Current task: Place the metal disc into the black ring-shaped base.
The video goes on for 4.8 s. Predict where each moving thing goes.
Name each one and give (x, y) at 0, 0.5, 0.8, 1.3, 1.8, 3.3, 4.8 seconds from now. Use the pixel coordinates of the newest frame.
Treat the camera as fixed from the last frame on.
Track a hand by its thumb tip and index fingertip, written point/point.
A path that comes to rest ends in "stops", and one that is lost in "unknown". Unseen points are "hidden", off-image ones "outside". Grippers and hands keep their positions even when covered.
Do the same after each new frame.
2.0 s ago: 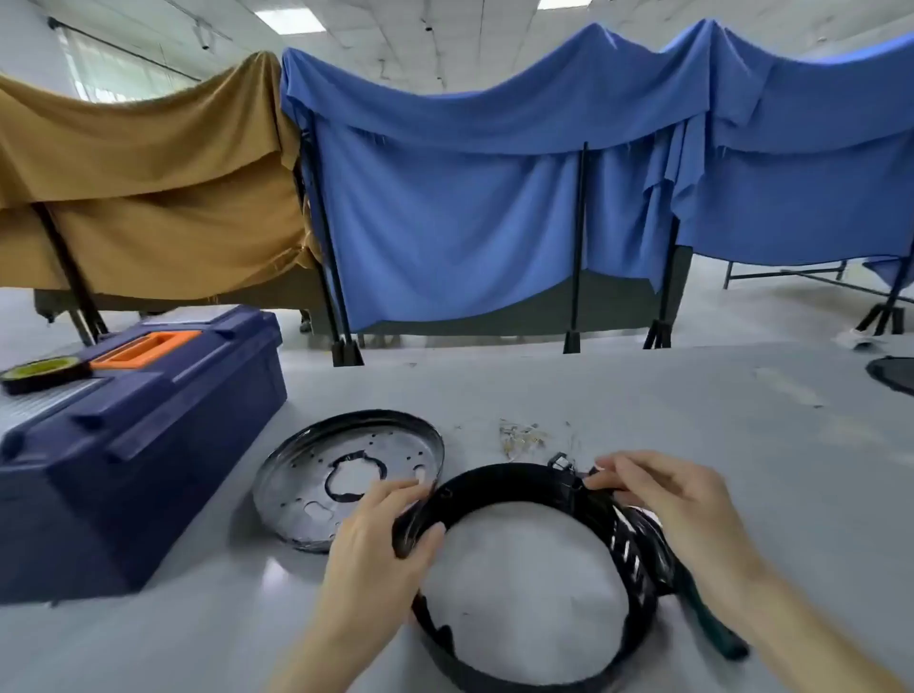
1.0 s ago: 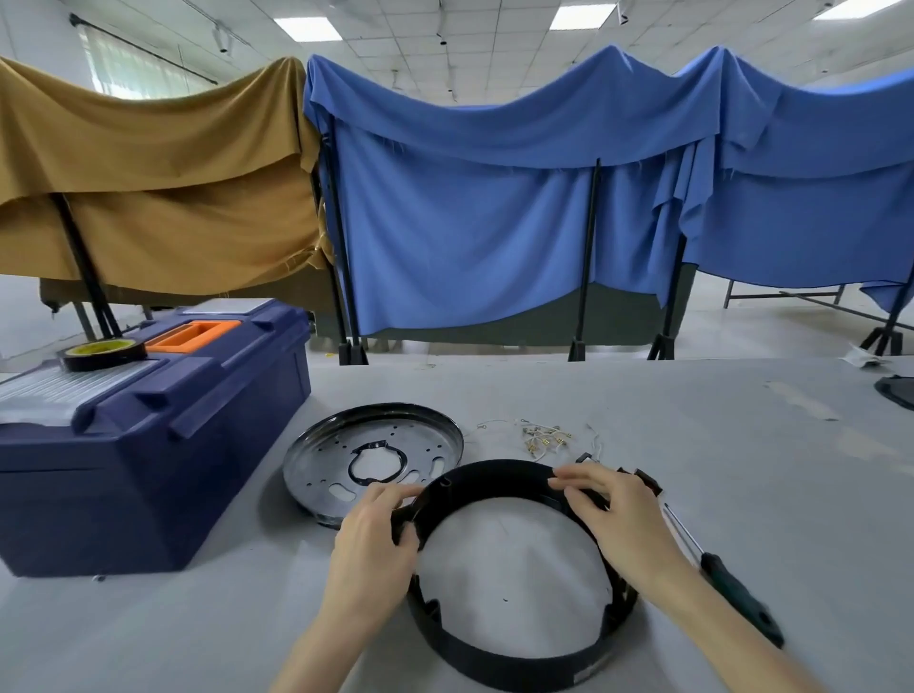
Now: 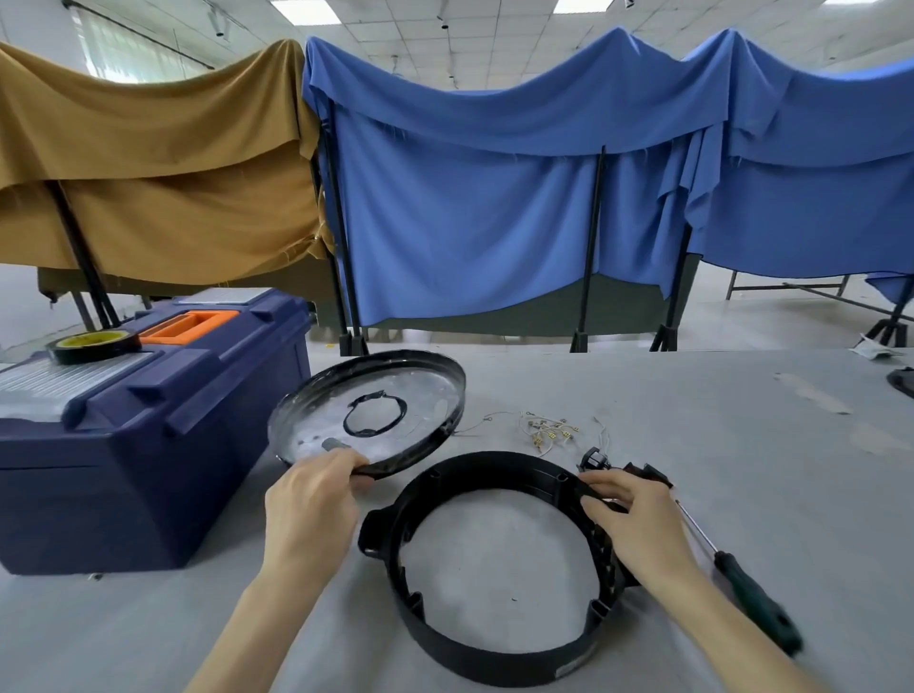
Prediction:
perforated metal disc: (368, 413) (469, 474) (481, 493) (487, 511) (490, 519) (483, 518) (464, 508)
black ring-shaped base: (500, 564) (497, 583) stops
left hand: (327, 498)/(358, 477) (426, 604)/(448, 586) (481, 609)/(486, 619) (514, 626)/(513, 627) (567, 658)/(527, 633) (539, 665)/(543, 629) (507, 531)/(506, 536)
right hand: (585, 500)/(575, 479) (587, 455)/(576, 486) (588, 481)/(589, 457) (605, 493)/(593, 465) (610, 491)/(595, 465) (592, 480)/(588, 486) (650, 504)/(653, 507)

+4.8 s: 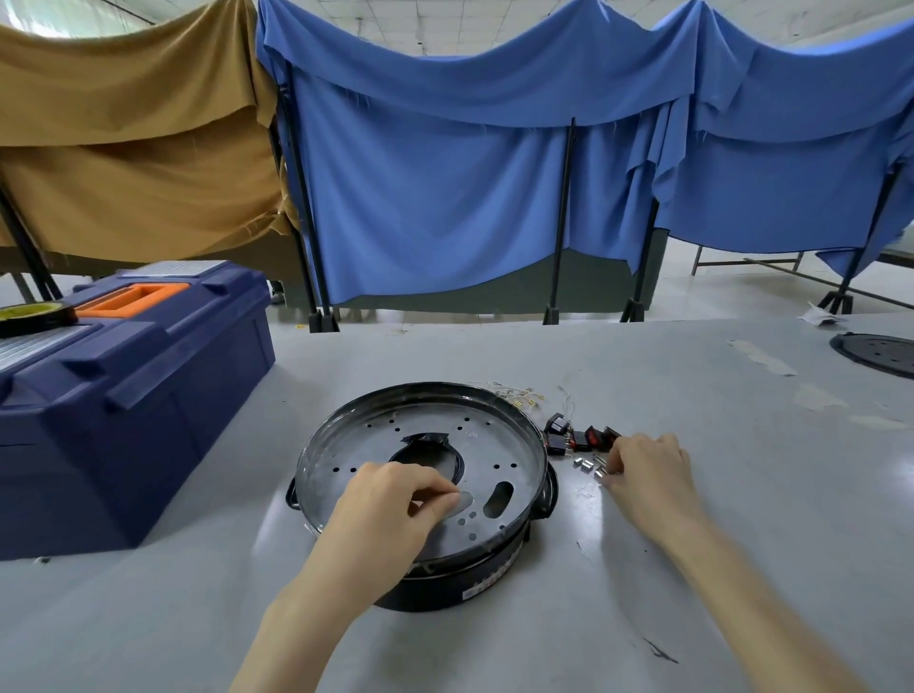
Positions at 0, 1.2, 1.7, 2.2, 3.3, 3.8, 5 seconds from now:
small silver screw: hidden hidden (509, 445) (466, 507) (469, 537) hidden hidden
left hand: (467, 492)/(466, 497) (467, 489)/(466, 498) (507, 460)/(502, 440) (459, 487)/(462, 494) (486, 507)/(487, 501) (515, 563)/(503, 525) (496, 540)/(483, 539)
right hand: (608, 463)/(611, 467) (600, 468)/(613, 475) (505, 443)/(506, 443) (498, 532)/(492, 493) (501, 557)/(507, 535) (515, 514)/(507, 483) (600, 479)/(587, 482)

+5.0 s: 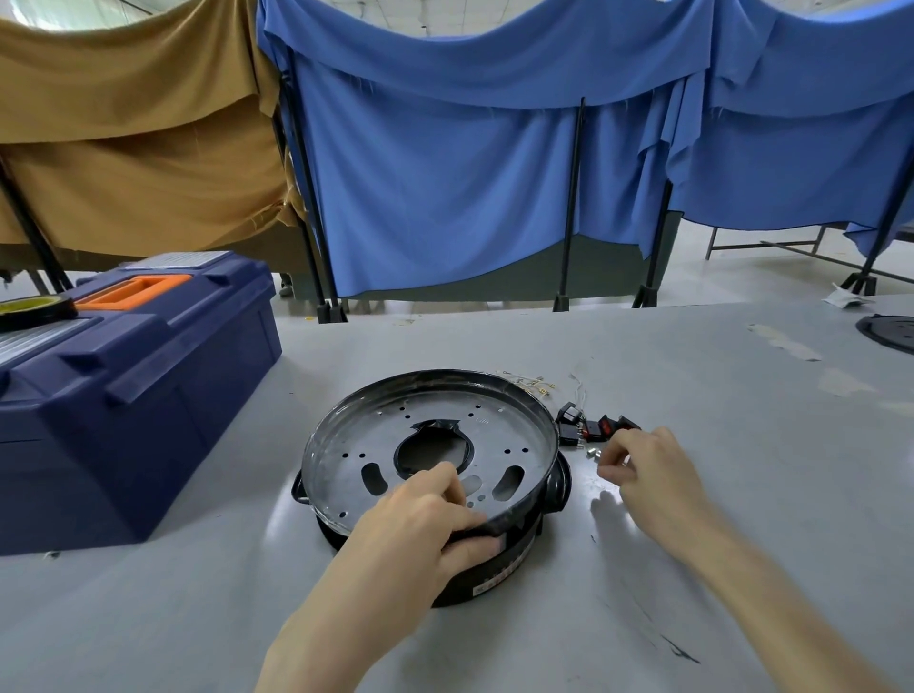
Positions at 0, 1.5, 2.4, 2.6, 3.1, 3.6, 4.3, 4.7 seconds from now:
black ring-shaped base: (431, 504) (431, 504) (436, 505) (434, 504) (429, 508) (429, 506) (441, 484) (435, 477)
left hand: (507, 534)/(494, 532) (529, 499)/(505, 515) (534, 526)/(522, 520) (536, 520)/(523, 511) (530, 595)/(504, 579) (539, 597)/(511, 583) (531, 520)/(519, 495) (490, 537)/(488, 518)
right hand: (615, 469)/(601, 473) (600, 489)/(584, 486) (599, 498)/(569, 490) (589, 495)/(573, 492) (551, 480)/(547, 481) (552, 481)/(539, 478) (557, 476)/(539, 476) (550, 459)/(541, 466)

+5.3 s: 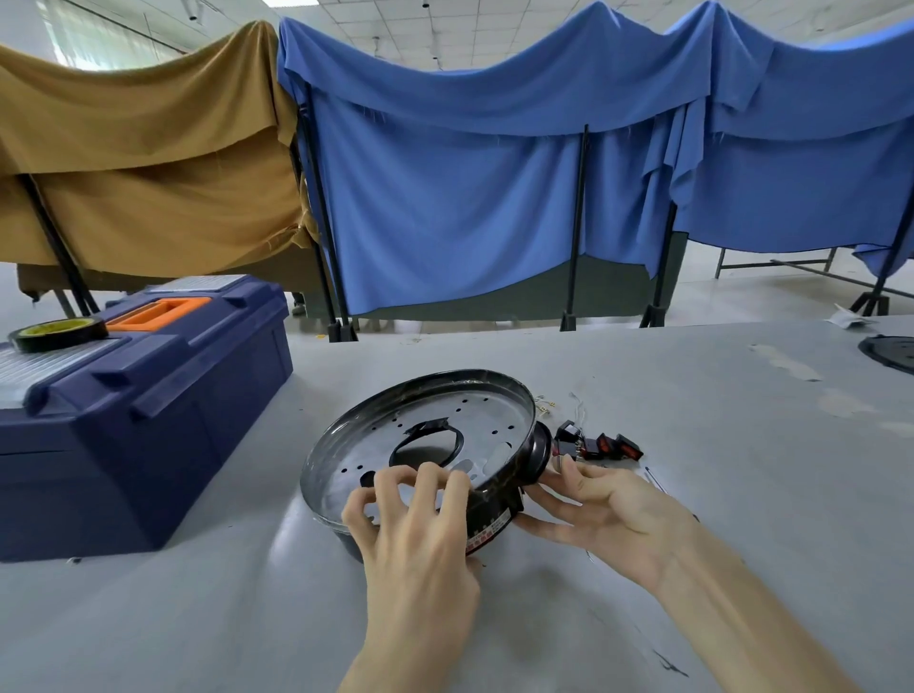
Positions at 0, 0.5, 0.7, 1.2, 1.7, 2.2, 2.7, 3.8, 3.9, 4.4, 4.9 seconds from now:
perforated metal disc: (420, 450) (418, 447) (415, 435) (388, 376) (340, 369) (329, 366) (330, 365) (342, 372) (349, 379) (381, 430) (403, 458)
black ring-shaped base: (427, 483) (425, 479) (421, 465) (400, 405) (368, 402) (358, 398) (357, 398) (359, 401) (363, 403) (386, 466) (400, 494)
small silver nut: hidden hidden hidden (496, 458) (414, 404) (390, 369) (396, 367) hidden hidden hidden hidden
left hand: (455, 605)/(461, 524) (443, 570)/(456, 522) (437, 543)/(447, 497) (442, 439)/(405, 387) (401, 406)/(359, 368) (393, 389)/(350, 359) (396, 386)/(352, 360) (426, 419)/(385, 374) (431, 427)/(391, 386) (424, 539)/(430, 487) (418, 532)/(456, 502)
right hand: (545, 477)/(538, 478) (548, 475)/(542, 475) (547, 460)/(549, 452) (499, 465)/(498, 465) (417, 416)/(416, 409) (389, 384)/(386, 377) (392, 381)/(389, 375) (414, 434)/(410, 401) (426, 447)/(417, 414) (473, 498)/(455, 492) (487, 517)/(498, 521)

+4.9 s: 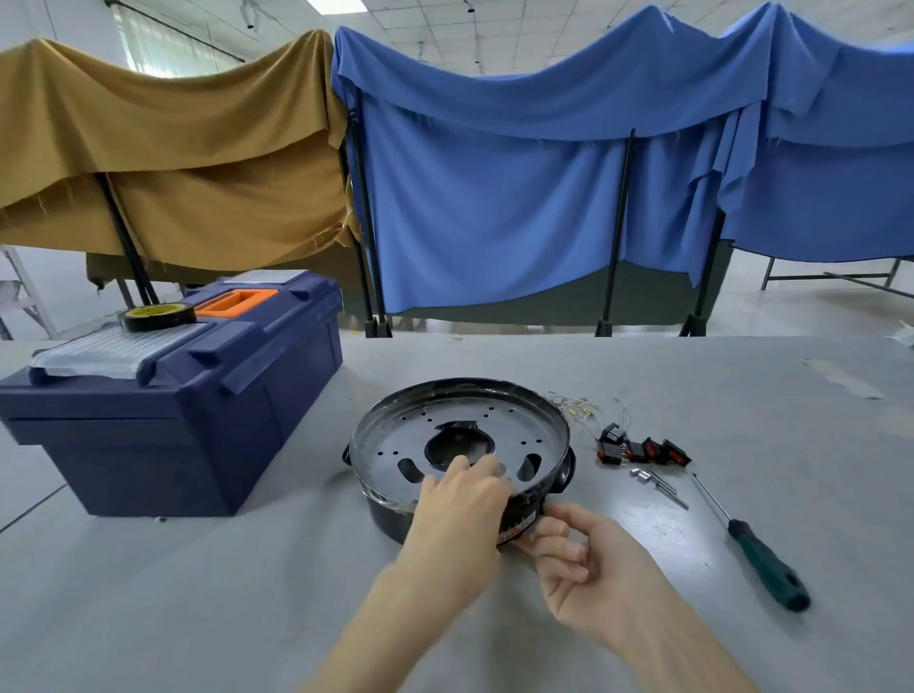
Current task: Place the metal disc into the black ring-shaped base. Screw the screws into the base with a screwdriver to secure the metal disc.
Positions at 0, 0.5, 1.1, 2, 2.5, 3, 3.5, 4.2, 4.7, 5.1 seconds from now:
perforated metal disc: (460, 447) (463, 454) (466, 454) (467, 457) (492, 487) stops
black ring-shaped base: (461, 479) (461, 486) (464, 485) (468, 487) (489, 512) (498, 519) stops
green-handled screwdriver: (747, 540) (747, 540) (747, 540) (747, 540) (747, 540) (749, 546) (752, 553) (653, 466) (565, 387) (606, 413)
left hand: (473, 517)/(509, 491) (466, 521)/(492, 519) (477, 534)/(504, 526) (497, 539)/(514, 496) (554, 585)/(560, 533) (567, 540)/(568, 540) (560, 554)/(573, 518) (548, 450)/(557, 423) (507, 414)/(523, 436) (564, 552)/(578, 491)
right hand: (541, 507)/(553, 511) (545, 502)/(545, 497) (557, 462)/(572, 406) (576, 464)/(567, 488) (618, 498)/(591, 503) (622, 464)/(621, 506) (713, 520)/(717, 507) (567, 466)/(548, 443) (552, 351)/(561, 340) (589, 382)/(605, 382)

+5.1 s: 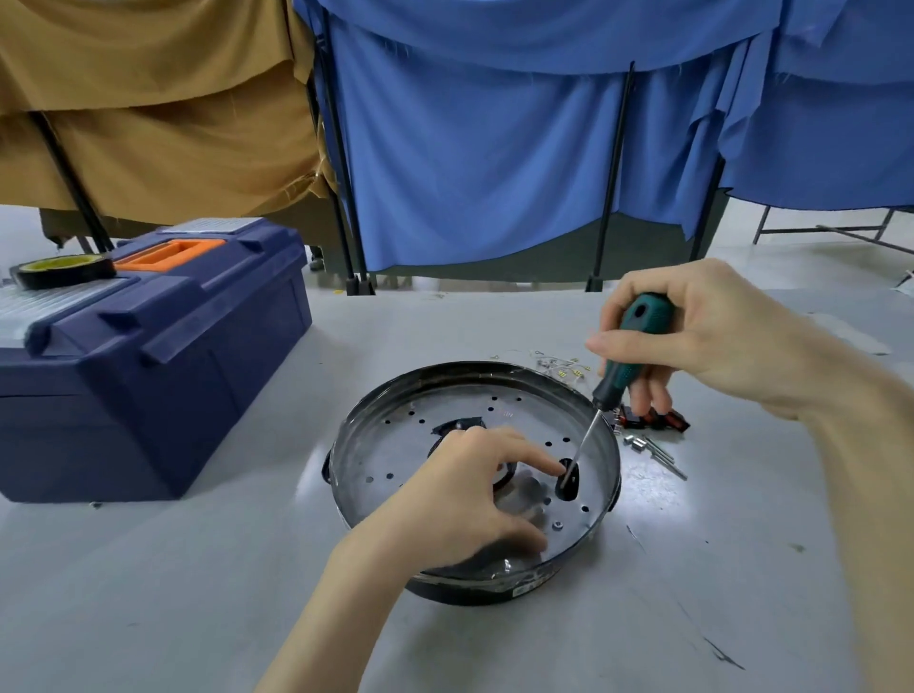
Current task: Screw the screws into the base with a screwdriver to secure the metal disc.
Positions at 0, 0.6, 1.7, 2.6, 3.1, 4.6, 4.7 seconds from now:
perforated metal disc: (474, 472) (474, 473) (470, 493) stops
green-handled screwdriver: (611, 386) (595, 411) (581, 427) (576, 426) (578, 431) (565, 448) (570, 448)
small silver screw: (557, 524) (557, 524) (558, 530) (561, 537) (571, 546) (550, 548) (551, 548)
left hand: (551, 538)/(568, 468) (549, 544)/(555, 494) (598, 418)/(586, 400) (573, 424)/(593, 413) (577, 425)/(599, 422) (570, 462)/(598, 433) (595, 478)/(603, 442)
right hand: (586, 343)/(605, 342) (562, 372)/(583, 370) (499, 379)/(622, 371) (536, 375)/(554, 348) (511, 358)/(627, 371) (516, 403)/(590, 410) (512, 389)/(615, 397)

